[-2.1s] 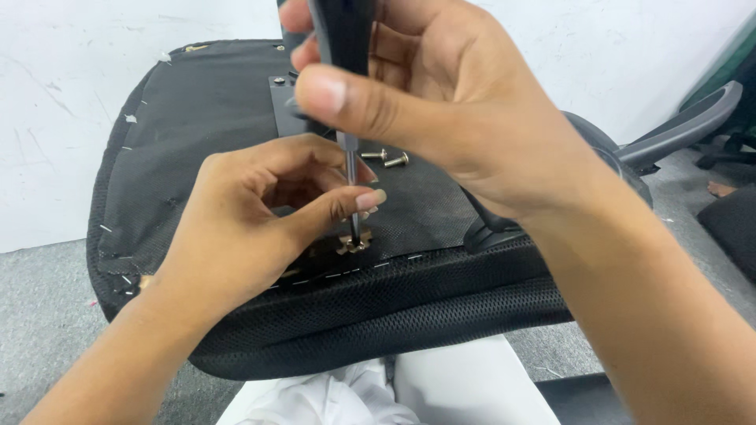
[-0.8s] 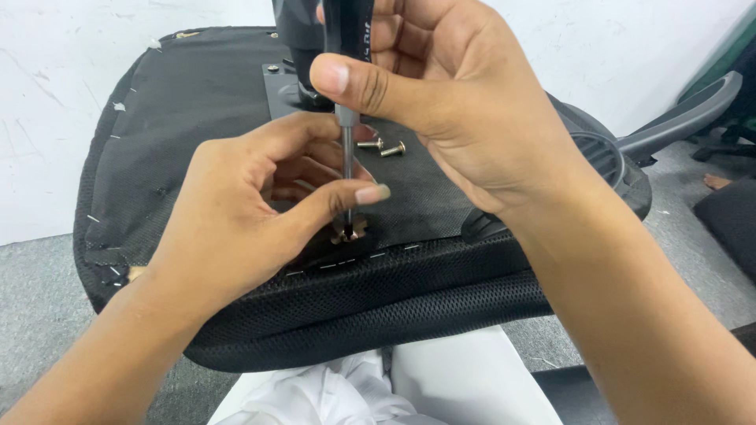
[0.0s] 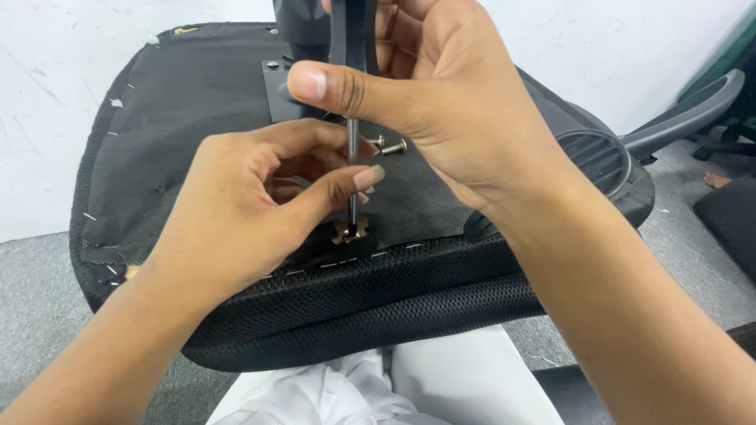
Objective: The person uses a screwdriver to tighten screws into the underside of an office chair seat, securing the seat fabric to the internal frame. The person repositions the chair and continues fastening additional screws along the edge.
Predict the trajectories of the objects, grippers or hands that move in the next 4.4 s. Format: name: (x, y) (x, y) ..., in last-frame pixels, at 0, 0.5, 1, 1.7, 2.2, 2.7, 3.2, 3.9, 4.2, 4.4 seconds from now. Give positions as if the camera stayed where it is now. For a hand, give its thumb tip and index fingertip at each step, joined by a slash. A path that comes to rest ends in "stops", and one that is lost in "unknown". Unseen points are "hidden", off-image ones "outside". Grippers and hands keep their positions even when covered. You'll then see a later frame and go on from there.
left hand: (360, 180)/(366, 168) (354, 181)/(376, 150) (366, 180)/(367, 171) (366, 186)/(370, 160) (371, 189)/(372, 158) (363, 185)/(363, 160) (374, 189)/(375, 157) (364, 179)/(369, 160) (364, 179)/(358, 170) (357, 175)/(360, 162)
right hand: (317, 87)/(327, 34) (375, 54)/(355, 48) (357, 35)/(336, 34) (358, 38)/(343, 13) (340, 68)/(357, 46) (369, 65)/(356, 32) (345, 61)/(347, 53) (350, 59)/(366, 58) (343, 40)/(344, 40) (378, 31)/(333, 37)

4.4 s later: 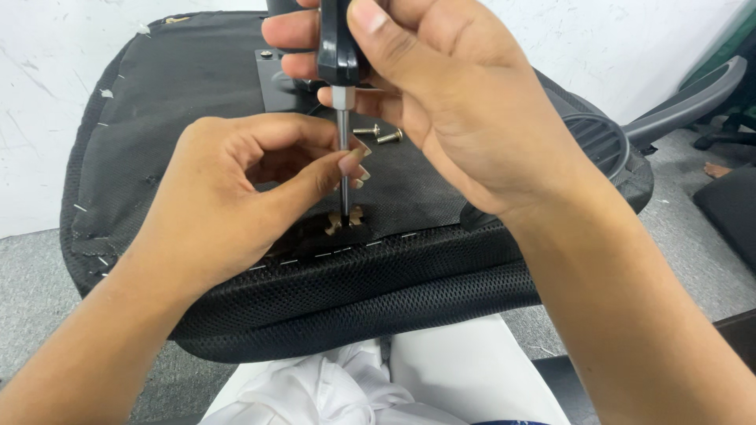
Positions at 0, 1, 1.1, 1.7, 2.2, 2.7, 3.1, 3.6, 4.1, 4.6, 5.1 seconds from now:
black-handled screwdriver: (343, 61) (346, 65) (342, 64) (343, 56) (330, 50) (334, 55) (326, 51) (335, 59) (319, 52) (325, 57) (312, 55)
left hand: (352, 167)/(356, 154) (366, 147)/(362, 149) (366, 146)/(363, 157) (369, 150)/(368, 141) (355, 136)/(366, 151) (358, 144)/(357, 139) (353, 143)/(365, 150) (360, 172)/(349, 172) (347, 166)/(347, 173) (350, 163)/(360, 165) (347, 164)/(354, 169)
right hand: (371, 14)/(325, 22) (380, 13)/(321, 11) (378, 15)/(325, 3) (329, 68)/(353, 28) (335, 38)/outside (325, 61)/(311, 15) (347, 43)/(308, 31) (338, 74)/(331, 55) (341, 29)/(293, 12) (318, 91)/(327, 31) (334, 55)/(296, 31)

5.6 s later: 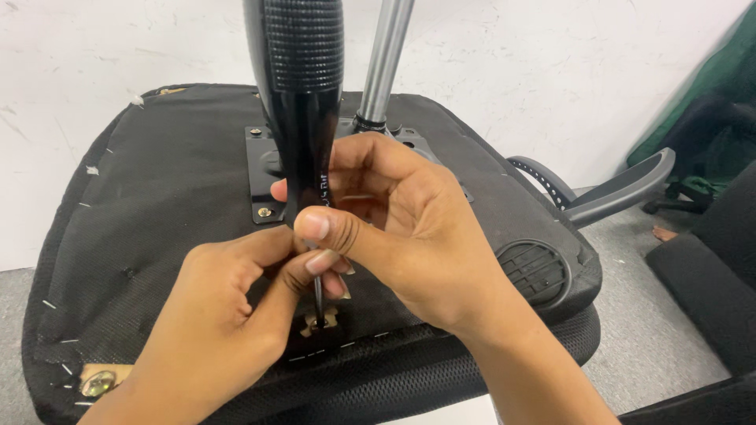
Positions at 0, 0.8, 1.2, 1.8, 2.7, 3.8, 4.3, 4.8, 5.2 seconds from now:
black-handled screwdriver: (308, 179) (311, 182) (306, 177) (315, 179) (321, 187) (330, 199) (326, 189) stops
left hand: (316, 262)/(339, 265) (332, 268)/(334, 267) (321, 258)/(325, 241) (332, 268)/(338, 261) (341, 269)/(345, 280) (345, 271)/(346, 300) (333, 266)/(338, 258) (333, 272)/(347, 277) (326, 272)/(333, 291)
right hand: (301, 213)/(305, 172) (307, 197)/(270, 170) (289, 205)/(284, 163) (306, 189)/(276, 145) (313, 201)/(290, 164) (318, 226)/(286, 166) (295, 234)/(308, 162) (314, 197)/(274, 165) (303, 221)/(305, 163)

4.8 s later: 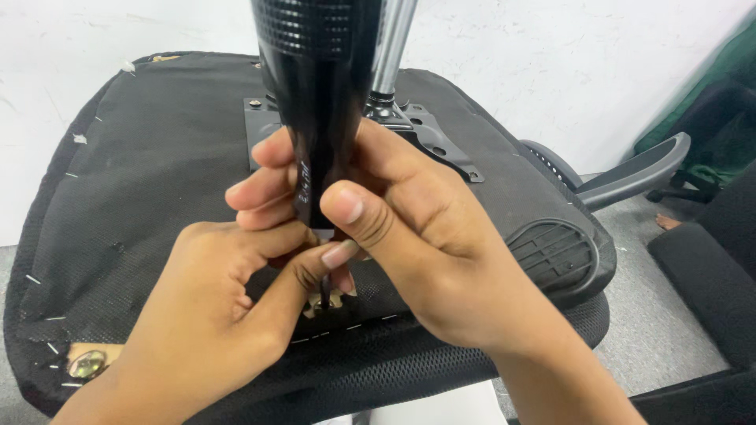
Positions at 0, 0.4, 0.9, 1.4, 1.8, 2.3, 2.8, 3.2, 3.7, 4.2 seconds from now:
black-handled screwdriver: (321, 172) (323, 171) (329, 175) (322, 177) (316, 177) (321, 174) (323, 178) (338, 180) (322, 172) (332, 166)
left hand: (330, 256)/(344, 262) (322, 255)/(329, 276) (340, 269)/(335, 261) (328, 258)/(334, 267) (327, 262)/(338, 265) (324, 264)/(323, 267) (331, 267)/(344, 267) (332, 267)/(343, 269) (336, 259)/(342, 267) (337, 264)/(353, 261)
right hand: (313, 172)/(266, 133) (299, 199)/(301, 134) (314, 186)/(280, 147) (296, 201)/(284, 133) (300, 199)/(273, 133) (296, 216)/(305, 128) (313, 207)/(282, 150) (315, 235)/(320, 142) (332, 209)/(311, 124) (316, 186)/(293, 121)

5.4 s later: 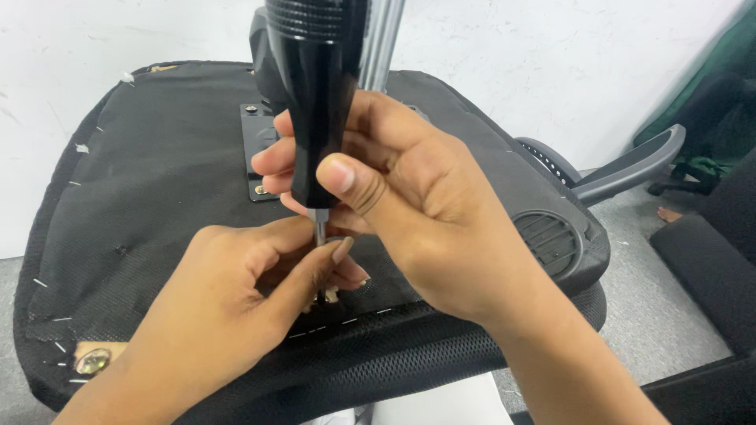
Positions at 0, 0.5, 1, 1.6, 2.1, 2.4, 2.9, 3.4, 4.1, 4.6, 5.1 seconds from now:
black-handled screwdriver: (318, 158) (323, 162) (327, 159) (339, 155) (330, 160) (329, 158) (321, 153) (314, 155) (332, 158) (319, 160) (328, 155)
left hand: (340, 255)/(348, 264) (340, 256)/(343, 273) (345, 252)/(346, 281) (336, 255)/(352, 260) (340, 255)/(353, 257) (334, 261)/(335, 272) (336, 261)/(349, 269) (337, 261)/(323, 281) (342, 265)/(343, 279) (345, 264)/(352, 269) (342, 262)/(345, 274)
right hand: (320, 154)/(289, 112) (301, 186)/(323, 126) (305, 189)/(298, 104) (301, 173)/(306, 105) (317, 193)/(299, 144) (297, 206)/(322, 168) (331, 175)/(294, 139) (301, 197)/(317, 160) (323, 213)/(343, 160) (316, 190)/(292, 142) (307, 187)/(309, 128)

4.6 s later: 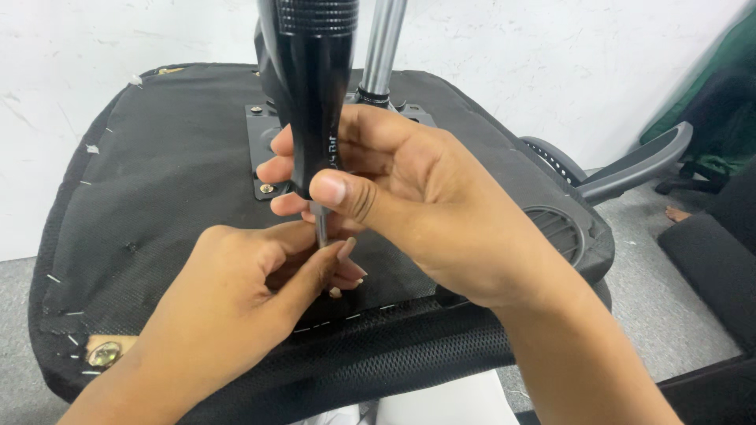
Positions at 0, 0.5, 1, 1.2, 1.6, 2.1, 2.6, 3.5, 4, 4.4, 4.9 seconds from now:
black-handled screwdriver: (315, 153) (325, 149) (342, 160) (337, 154) (322, 153) (324, 150) (326, 144) (324, 154) (324, 145) (321, 151) (319, 143)
left hand: (342, 256)/(349, 262) (339, 254)/(342, 267) (347, 258)/(357, 260) (346, 266)/(340, 273) (344, 257)/(349, 268) (344, 262)/(333, 278) (340, 248)/(347, 257) (339, 260)/(335, 258) (340, 252)/(340, 261) (342, 252)/(334, 246) (336, 248)/(338, 238)
right hand: (311, 179)/(289, 135) (301, 175)/(306, 122) (322, 190)/(313, 160) (298, 186)/(338, 172) (320, 169)/(290, 119) (304, 201)/(335, 154) (322, 175)/(316, 113) (309, 183)/(296, 136) (319, 157)/(300, 116) (318, 178)/(309, 137) (312, 166)/(304, 113)

